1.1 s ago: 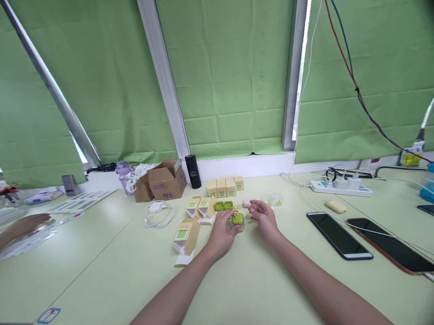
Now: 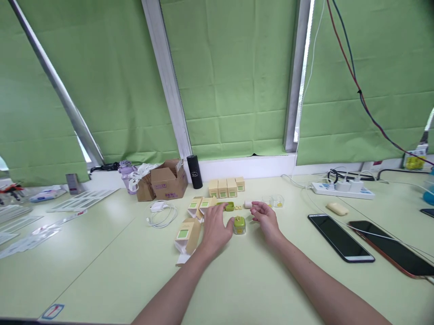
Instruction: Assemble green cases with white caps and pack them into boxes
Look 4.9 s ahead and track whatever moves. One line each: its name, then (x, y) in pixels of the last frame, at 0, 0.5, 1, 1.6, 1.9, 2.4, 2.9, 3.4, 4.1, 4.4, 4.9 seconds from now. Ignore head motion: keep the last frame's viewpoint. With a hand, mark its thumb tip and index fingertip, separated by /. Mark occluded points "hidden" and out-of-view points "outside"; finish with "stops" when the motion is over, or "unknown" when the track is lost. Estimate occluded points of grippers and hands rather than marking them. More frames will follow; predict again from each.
small tan carton with green label: (187, 237) (187, 237) (195, 230) (226, 200) (243, 202) (247, 201) (238, 217) (232, 216) (232, 211) (233, 210) (236, 208)
left hand: (230, 218)/(228, 205) (197, 216)/(191, 202) (189, 237)/(188, 225) (222, 213)/(220, 208) (236, 212)/(238, 211) (236, 216)/(233, 205) (227, 216)/(231, 202) (235, 222)/(227, 206) (227, 206)/(222, 196) (227, 205)/(220, 200) (226, 208)/(224, 200)
right hand: (251, 209)/(252, 204) (252, 208)/(253, 204) (251, 208)/(253, 203) (246, 209)/(245, 205) (240, 213)/(240, 205) (247, 209)/(249, 202) (249, 220)/(242, 206) (251, 214)/(249, 197) (249, 215)/(245, 201) (247, 218)/(240, 204) (248, 211)/(241, 203)

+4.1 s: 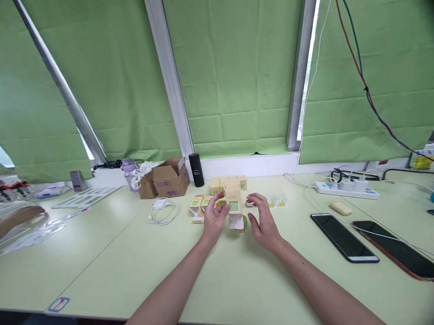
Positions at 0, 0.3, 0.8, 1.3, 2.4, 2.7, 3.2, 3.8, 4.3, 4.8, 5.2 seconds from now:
left hand: (229, 204)/(223, 194) (229, 203)/(222, 198) (228, 206)/(225, 198) (236, 216)/(235, 202) (234, 212)/(232, 203) (234, 212)/(233, 203) (238, 213)/(235, 201) (248, 230)/(237, 197) (240, 217)/(235, 199) (237, 214)/(232, 201) (236, 213)/(231, 202)

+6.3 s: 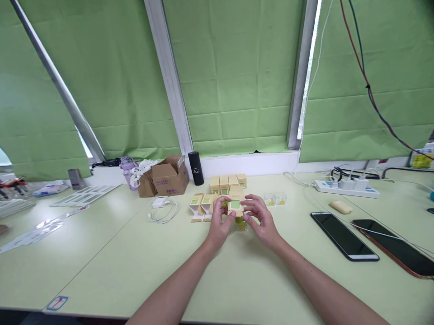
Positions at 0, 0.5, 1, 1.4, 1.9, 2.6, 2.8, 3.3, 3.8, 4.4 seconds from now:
small tan carton with green label: (236, 205) (236, 205) (237, 203) (236, 203) (237, 202) (236, 202) (236, 202) (236, 198) (232, 197) (224, 199)
left hand: (235, 211)/(231, 202) (235, 210)/(231, 202) (238, 213)/(232, 201) (238, 212)/(232, 201) (238, 210)/(232, 202) (238, 209)/(232, 203) (238, 209)/(232, 202) (237, 211)/(231, 198) (232, 207)/(227, 196) (225, 203)/(218, 196)
right hand: (244, 214)/(241, 205) (243, 215)/(242, 205) (243, 214)/(242, 204) (243, 212)/(242, 204) (244, 211)/(242, 204) (244, 211)/(242, 205) (244, 211)/(242, 205) (242, 214)/(239, 202) (241, 221)/(236, 204) (243, 223)/(235, 210)

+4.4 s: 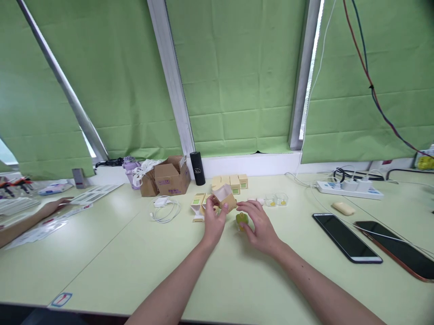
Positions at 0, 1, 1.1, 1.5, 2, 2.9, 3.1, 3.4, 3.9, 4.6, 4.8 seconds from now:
green case with clear cover: (242, 221) (251, 213) (251, 213) (251, 212) (252, 214) (255, 204) (256, 197) (249, 199) (246, 202) (245, 206) (243, 209)
small tan carton with green label: (226, 199) (236, 216) (236, 216) (238, 216) (237, 220) (238, 221) (240, 222) (241, 225) stops
left hand: (227, 202)/(219, 196) (232, 216)/(228, 203) (230, 212)/(227, 204) (232, 207)/(232, 203) (230, 206)/(231, 203) (226, 216)/(231, 203) (227, 217)/(233, 204) stops
right hand: (245, 223)/(236, 210) (255, 220)/(251, 208) (255, 220)/(252, 209) (255, 220)/(251, 207) (255, 219)/(251, 208) (258, 207)/(256, 200) (258, 200)/(258, 192) (253, 203)/(251, 193) (250, 208)/(246, 196) (250, 211)/(244, 201) (249, 212)/(242, 202)

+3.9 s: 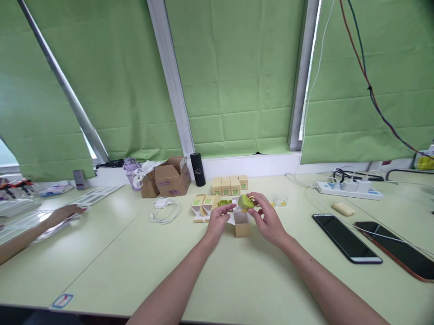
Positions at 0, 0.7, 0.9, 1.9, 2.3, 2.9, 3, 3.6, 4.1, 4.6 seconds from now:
green case with clear cover: (246, 203) (245, 207) (244, 209) (242, 216) (241, 218) (239, 219) (239, 219) stops
right hand: (250, 208)/(246, 197) (250, 212)/(244, 202) (249, 213)/(242, 203) (247, 222)/(243, 214) (244, 223)/(241, 219) (244, 214)/(241, 217) (243, 214)/(241, 217) (243, 216)/(240, 221) (247, 213)/(240, 214) (254, 213)/(248, 207)

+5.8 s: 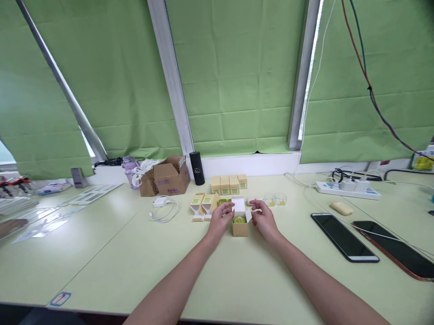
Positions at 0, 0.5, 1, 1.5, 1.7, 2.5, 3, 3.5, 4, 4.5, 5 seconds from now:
left hand: (236, 214)/(235, 206) (238, 215)/(234, 207) (238, 215)/(234, 207) (238, 216)/(234, 207) (237, 216)/(234, 207) (237, 216)/(233, 207) (237, 215)/(233, 211) (238, 216)/(233, 213) (230, 213)/(231, 210) (235, 220)/(236, 221) (235, 221)/(236, 223)
right hand: (253, 214)/(250, 204) (253, 215)/(251, 204) (252, 215)/(250, 203) (246, 213)/(248, 203) (244, 213)/(247, 204) (242, 215)/(245, 204) (242, 215)/(245, 204) (247, 211)/(245, 205) (246, 217)/(243, 214) (247, 219)/(245, 220) (246, 221)/(245, 223)

